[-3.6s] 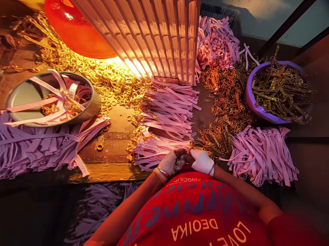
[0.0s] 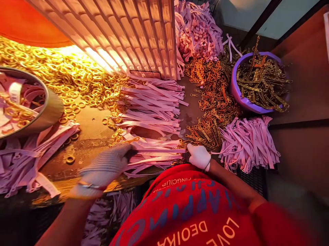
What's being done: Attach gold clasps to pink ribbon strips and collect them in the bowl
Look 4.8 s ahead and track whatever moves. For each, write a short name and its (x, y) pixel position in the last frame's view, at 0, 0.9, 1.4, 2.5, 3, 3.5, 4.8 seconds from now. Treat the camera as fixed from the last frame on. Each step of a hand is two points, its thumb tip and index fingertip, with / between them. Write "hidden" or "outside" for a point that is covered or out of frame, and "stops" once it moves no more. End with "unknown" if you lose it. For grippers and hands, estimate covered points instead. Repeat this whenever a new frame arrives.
gold chain clasp: hidden (201, 129) (177, 145) (178, 150) (181, 146) (181, 145) (177, 148)
pink ribbon strip: hidden hidden hidden hidden hidden (151, 127) (152, 145)
left hand: (130, 154)/(133, 154) (167, 154)/(168, 154) (178, 154)/(173, 148) (176, 152)/(172, 160) (171, 142)/(169, 144) (170, 135)/(168, 135) (175, 156)/(173, 163)
right hand: (184, 155)/(187, 152) (202, 129)/(203, 128) (173, 154)/(172, 145) (181, 155)/(179, 151) (179, 147)/(178, 147) (180, 147)/(177, 144) (182, 156)/(179, 151)

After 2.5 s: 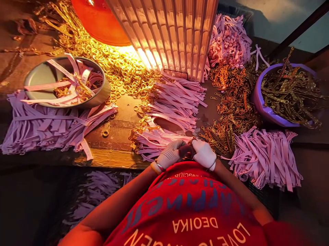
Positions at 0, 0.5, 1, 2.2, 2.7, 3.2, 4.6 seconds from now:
gold chain clasp: (191, 145) (194, 141) (195, 140) (191, 143) (194, 143) (202, 150) hidden
pink ribbon strip: hidden hidden (171, 119) (170, 134) (173, 134) (171, 143) hidden
left hand: (191, 145)/(185, 151) (186, 136)/(184, 138) (186, 130)/(184, 130) (189, 149)/(185, 155) (188, 147)/(190, 150) unknown
right hand: (193, 150)/(192, 146) (192, 142)/(191, 142) (194, 142)/(191, 139) (194, 151)/(191, 146) (196, 151)/(196, 146) (203, 161)/(206, 159) (193, 146)/(190, 139)

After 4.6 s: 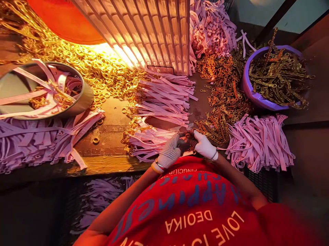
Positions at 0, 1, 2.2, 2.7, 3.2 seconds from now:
pink ribbon strip: hidden hidden (164, 117) (165, 122) (164, 127)
left hand: (189, 146)/(189, 136) (189, 139)/(185, 144) (180, 121)/(182, 117) (182, 123)/(179, 128) (186, 134)/(182, 137)
right hand: (186, 141)/(183, 135) (190, 148)/(191, 144) unknown

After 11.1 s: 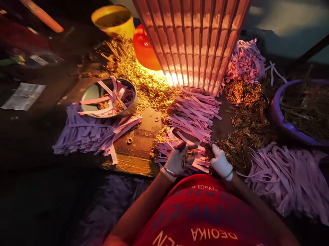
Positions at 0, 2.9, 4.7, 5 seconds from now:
left hand: (187, 144)/(197, 148) (203, 143)/(201, 145) (161, 146)/(166, 143) (193, 145)/(199, 149)
right hand: (208, 152)/(203, 147) (215, 151)/(211, 148) (213, 166)/(214, 163) (234, 146)/(232, 143)

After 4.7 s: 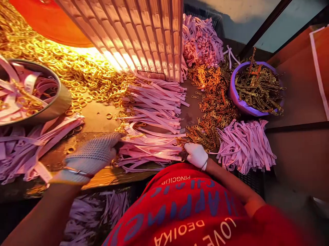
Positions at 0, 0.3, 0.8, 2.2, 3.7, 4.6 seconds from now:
gold chain clasp: hidden (200, 127) (199, 129) (178, 150) (183, 138) (175, 142)
pink ribbon strip: hidden hidden hidden hidden (154, 121) (153, 137)
left hand: (114, 147)/(122, 141) (156, 136)/(166, 139) (171, 144)/(170, 142) (180, 149)/(174, 156) (174, 132)/(172, 132) (174, 146)/(171, 152)
right hand: (184, 153)/(185, 150) (203, 129)/(201, 127) (200, 129)/(197, 126) (181, 157)/(182, 154) (184, 139)/(180, 135) (180, 148)/(175, 142)

